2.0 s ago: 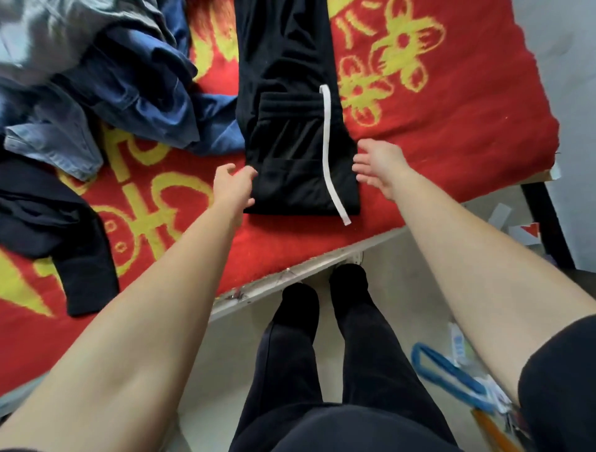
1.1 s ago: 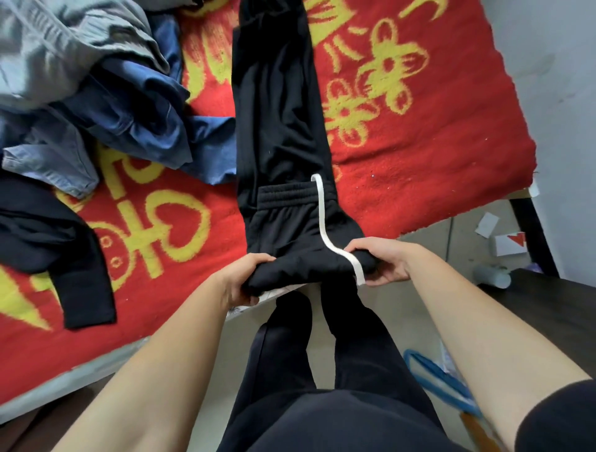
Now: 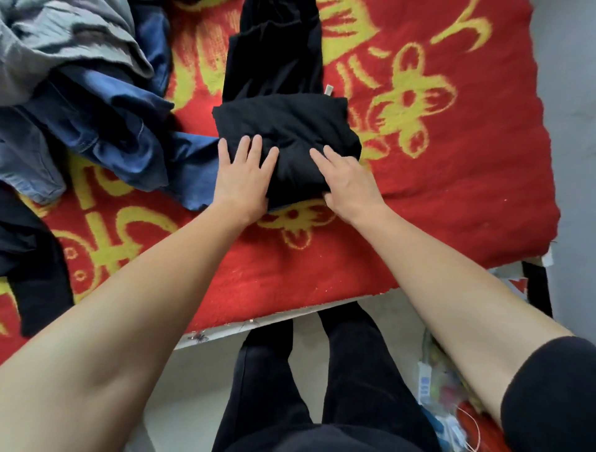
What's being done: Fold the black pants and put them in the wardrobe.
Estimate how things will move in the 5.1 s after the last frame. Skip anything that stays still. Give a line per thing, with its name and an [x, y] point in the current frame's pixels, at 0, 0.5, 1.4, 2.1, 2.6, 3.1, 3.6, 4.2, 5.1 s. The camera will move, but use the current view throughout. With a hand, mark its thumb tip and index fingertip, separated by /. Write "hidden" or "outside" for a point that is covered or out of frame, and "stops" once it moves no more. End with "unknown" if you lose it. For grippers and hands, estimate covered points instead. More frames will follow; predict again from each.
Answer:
black pants with white drawstring: [287, 135] [353, 198] [315, 118] [214, 87] hidden hidden hidden hidden hidden
left hand: [264, 197]/[270, 145] [351, 254]/[340, 233] [302, 134]/[262, 156] [172, 139]/[215, 138] unknown
right hand: [334, 191]/[317, 148] [414, 222]/[419, 219] [338, 123]/[346, 136] [291, 99]/[295, 111] unknown

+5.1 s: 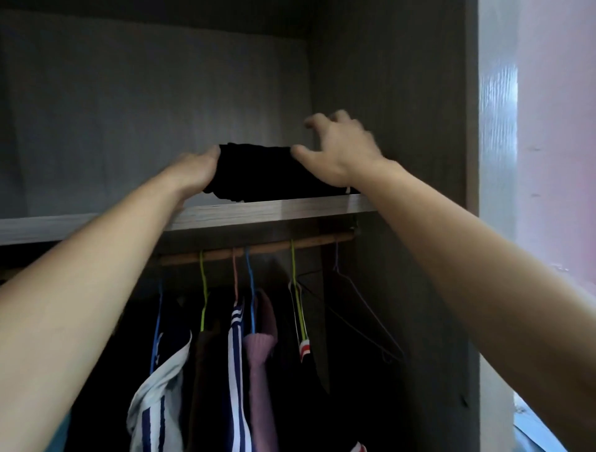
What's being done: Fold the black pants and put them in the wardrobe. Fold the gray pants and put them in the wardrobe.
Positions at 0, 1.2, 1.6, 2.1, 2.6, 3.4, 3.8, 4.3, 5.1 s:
black pants with white drawstring: [265, 173] [294, 180] [294, 180] hidden hidden hidden hidden hidden hidden
left hand: [219, 140]/[217, 169] [232, 178]/[219, 199] [293, 287]/[280, 250] outside unknown
right hand: [292, 146]/[307, 121] [315, 209]/[324, 199] [378, 351]/[380, 307] unknown

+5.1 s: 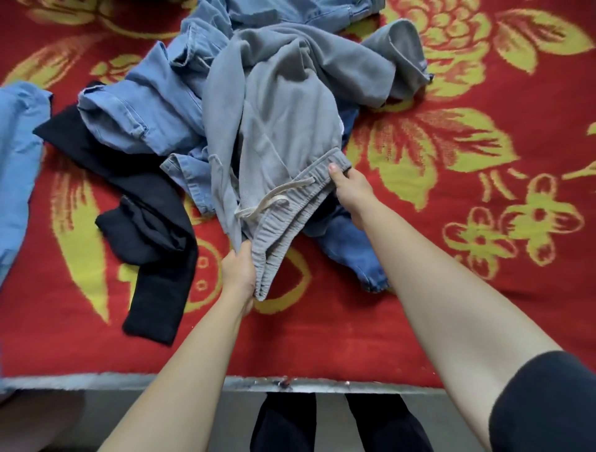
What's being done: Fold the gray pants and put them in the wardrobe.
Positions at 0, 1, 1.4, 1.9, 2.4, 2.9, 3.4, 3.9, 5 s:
gray sweatpants: [284, 140] hidden hidden hidden outside [451, 343] [413, 341] [368, 333] [368, 290]

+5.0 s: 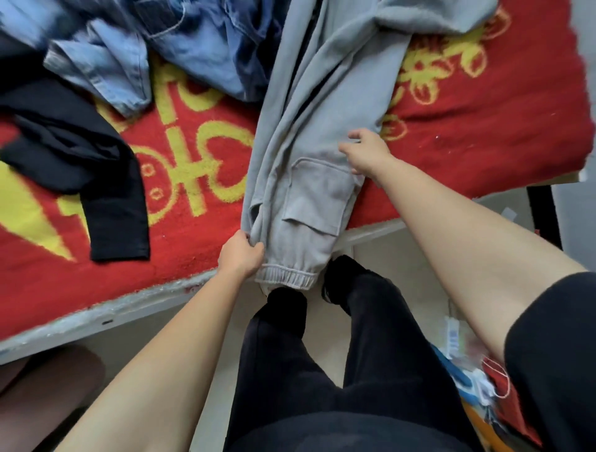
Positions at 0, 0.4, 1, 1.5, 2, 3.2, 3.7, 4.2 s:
gray sweatpants: [321, 140] [344, 90] [362, 45] [335, 41] [340, 25] [346, 35] [328, 95] [337, 98]
left hand: [259, 243]/[251, 239] [319, 105]/[305, 86] [335, 1]/[327, 15] [282, 14]/[280, 19] [287, 8]/[287, 13] [314, 6]/[299, 10] outside outside
right hand: [335, 146]/[346, 138] [394, 55]/[395, 55] outside outside outside outside [376, 54]/[364, 38] [363, 25]/[385, 53]

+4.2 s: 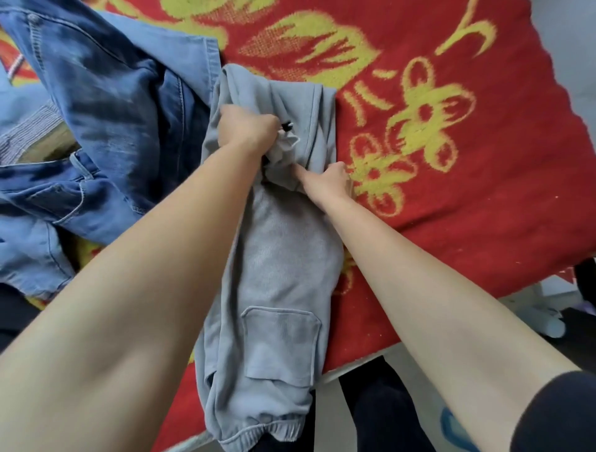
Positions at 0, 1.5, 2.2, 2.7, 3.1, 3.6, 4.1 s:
gray sweatpants: [279, 242] [270, 252] [265, 247] [261, 345] [264, 343] [225, 282] [245, 347]
left hand: [277, 121]/[252, 124] [248, 172]/[238, 137] [225, 207]/[221, 184] [196, 347]/[196, 319] [231, 336]/[222, 310] [179, 314]/[154, 282] [186, 367]/[173, 338]
right hand: [291, 161]/[329, 169] [311, 196]/[325, 195] [318, 183]/[322, 159] [346, 359]/[343, 323] [301, 321]/[319, 296] [293, 305]/[315, 221] [321, 367]/[319, 346]

